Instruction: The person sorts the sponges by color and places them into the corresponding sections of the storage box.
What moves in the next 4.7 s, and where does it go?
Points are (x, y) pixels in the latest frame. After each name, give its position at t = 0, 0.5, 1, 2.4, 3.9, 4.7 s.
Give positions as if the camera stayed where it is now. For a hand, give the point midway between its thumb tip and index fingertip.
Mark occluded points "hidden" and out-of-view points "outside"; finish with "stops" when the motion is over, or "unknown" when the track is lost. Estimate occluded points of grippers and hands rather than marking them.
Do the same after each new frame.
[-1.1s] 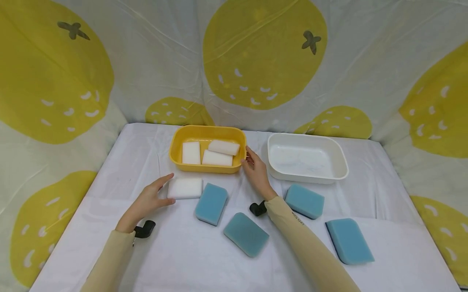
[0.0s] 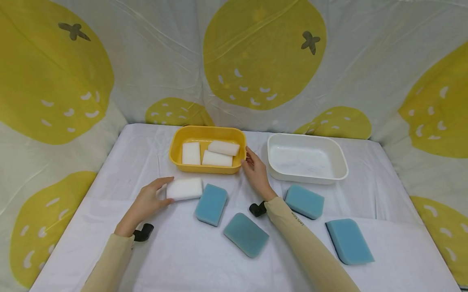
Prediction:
white rectangular sponge: (184, 189) (183, 186) (188, 171) (190, 141) (193, 143) (193, 149)
left hand: (176, 190) (174, 188) (178, 174) (183, 143) (188, 143) (191, 146)

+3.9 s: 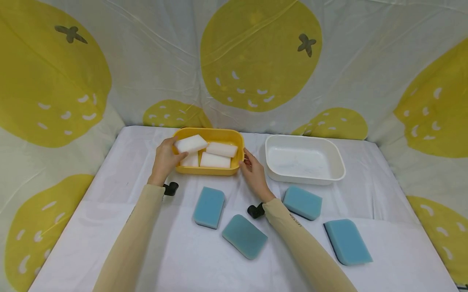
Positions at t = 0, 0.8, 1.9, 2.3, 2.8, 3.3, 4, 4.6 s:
left hand: (186, 145) (188, 147) (200, 179) (199, 190) (203, 203) (209, 211) (214, 213) (214, 213)
right hand: (247, 155) (247, 155) (264, 151) (283, 149) (311, 148) (335, 151) (352, 156) (351, 161)

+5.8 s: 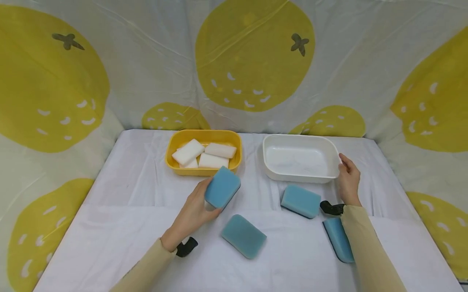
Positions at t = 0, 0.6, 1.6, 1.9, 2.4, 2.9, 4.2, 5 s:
blue scouring sponge: (222, 187) (239, 173) (269, 156) (277, 153) (285, 150) (287, 149) (281, 160) (281, 160)
left hand: (222, 194) (238, 178) (267, 159) (276, 155) (285, 152) (287, 151) (285, 156) (268, 166)

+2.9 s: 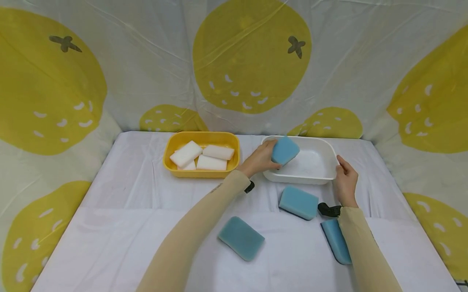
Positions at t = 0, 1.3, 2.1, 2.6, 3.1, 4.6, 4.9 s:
blue scouring sponge: (284, 151) (279, 162) stops
left hand: (284, 152) (283, 158) (265, 168) (250, 181) (236, 193) (235, 234) (236, 232)

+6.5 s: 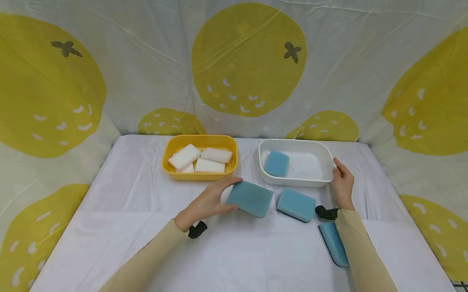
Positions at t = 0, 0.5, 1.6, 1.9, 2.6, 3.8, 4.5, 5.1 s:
teal-blue scouring sponge: (250, 199) (257, 186) (274, 164) (277, 161) (280, 154) (279, 160) stops
left hand: (244, 194) (252, 181) (269, 160) (272, 156) (276, 150) (278, 154) (274, 153) (268, 155)

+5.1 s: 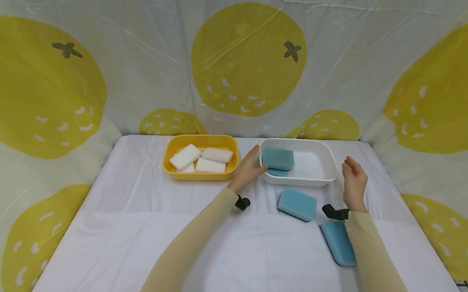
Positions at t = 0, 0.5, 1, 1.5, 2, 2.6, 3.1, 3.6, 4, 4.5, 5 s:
blue scouring sponge: (340, 243) (340, 243) (340, 243) (340, 243) (340, 243) (340, 243) (340, 243) (341, 244) (342, 244) (342, 235) (334, 214)
right hand: (354, 160) (361, 165) (366, 173) (368, 188) (363, 204) (355, 221) (355, 229) (351, 240) (354, 244) (356, 233) (348, 210)

